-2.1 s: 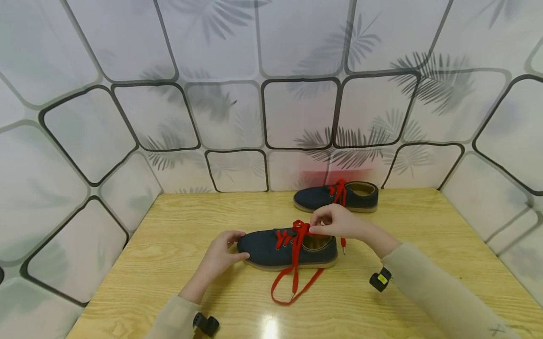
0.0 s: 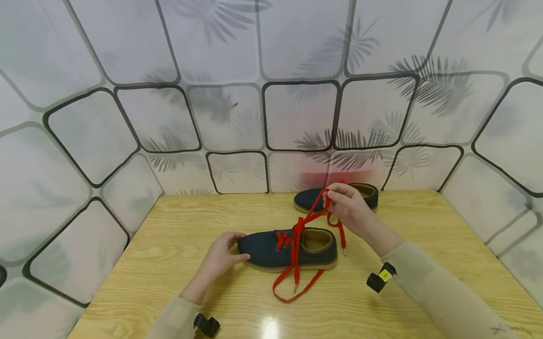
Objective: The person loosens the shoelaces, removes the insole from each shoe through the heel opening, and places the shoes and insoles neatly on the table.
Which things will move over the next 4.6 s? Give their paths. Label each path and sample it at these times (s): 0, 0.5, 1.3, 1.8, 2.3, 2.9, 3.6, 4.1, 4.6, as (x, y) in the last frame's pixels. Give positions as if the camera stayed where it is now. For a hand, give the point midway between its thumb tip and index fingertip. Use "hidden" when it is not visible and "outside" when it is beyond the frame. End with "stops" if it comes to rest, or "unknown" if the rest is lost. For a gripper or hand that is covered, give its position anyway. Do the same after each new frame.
right hand: (327, 192) (322, 208) (317, 232) (317, 237) (313, 244) (312, 227) (324, 198) (330, 201) (328, 210)

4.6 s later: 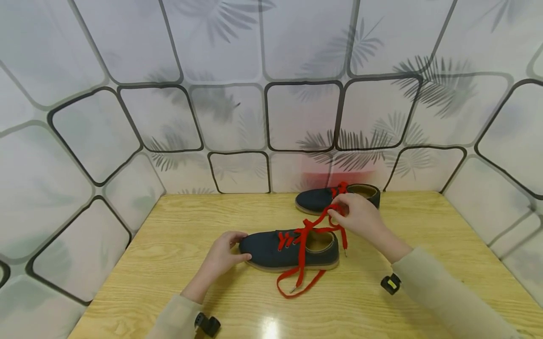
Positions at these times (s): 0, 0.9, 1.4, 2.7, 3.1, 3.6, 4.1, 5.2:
red shoelace: (303, 245) (303, 250) (301, 249) (306, 244) (309, 249) (310, 251) (309, 252) (306, 260)
right hand: (330, 211) (310, 227) (314, 222) (340, 209) (325, 222) (321, 229) (323, 229) (316, 238)

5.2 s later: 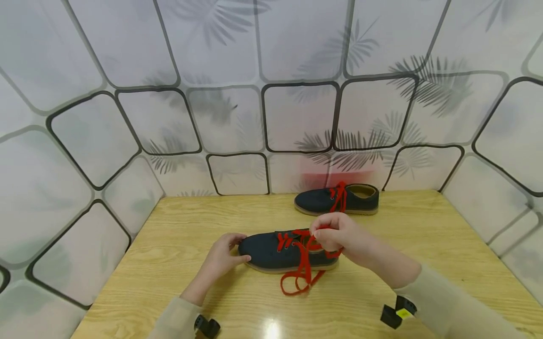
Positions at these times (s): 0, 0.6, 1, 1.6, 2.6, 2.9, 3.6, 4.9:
red shoelace: (305, 260) (298, 268) (299, 275) (299, 275) (300, 275) (300, 274) (297, 279) (297, 279)
right hand: (314, 238) (296, 258) (301, 244) (315, 224) (310, 235) (307, 238) (303, 234) (313, 235)

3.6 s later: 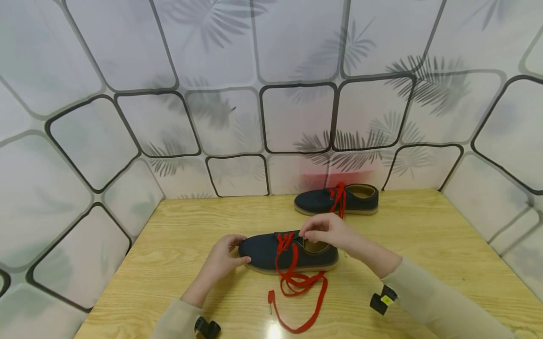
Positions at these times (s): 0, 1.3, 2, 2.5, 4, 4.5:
right hand: (302, 234) (312, 236) (310, 242) (310, 244) stops

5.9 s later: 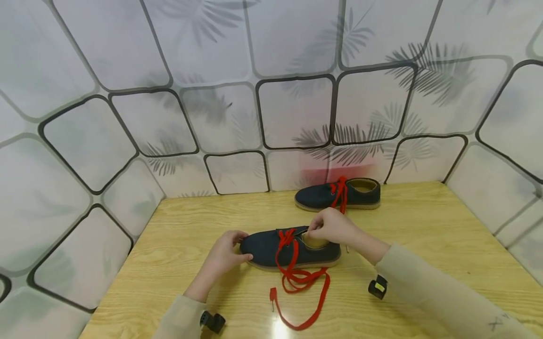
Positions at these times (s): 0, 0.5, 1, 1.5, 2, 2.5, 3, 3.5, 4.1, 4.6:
tan insole: (315, 242) (316, 242) (316, 241) (316, 240) (318, 240) (318, 238) (324, 235) (328, 234) (333, 233) (337, 232)
right hand: (308, 235) (307, 233) (308, 231) (308, 229) (312, 229) (314, 226) (330, 223) (339, 221) (350, 221) (355, 222)

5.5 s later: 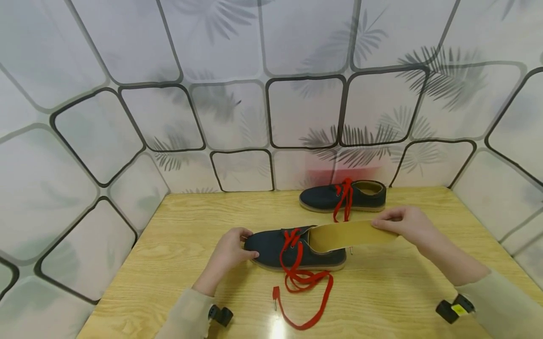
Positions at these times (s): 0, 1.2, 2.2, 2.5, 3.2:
tan insole: (350, 234) (358, 235) (366, 233) (372, 234) (385, 233)
left hand: (256, 244) (256, 244) (257, 244) (260, 241) (277, 237)
right hand: (371, 224) (383, 224) (395, 222) (401, 221) (416, 220)

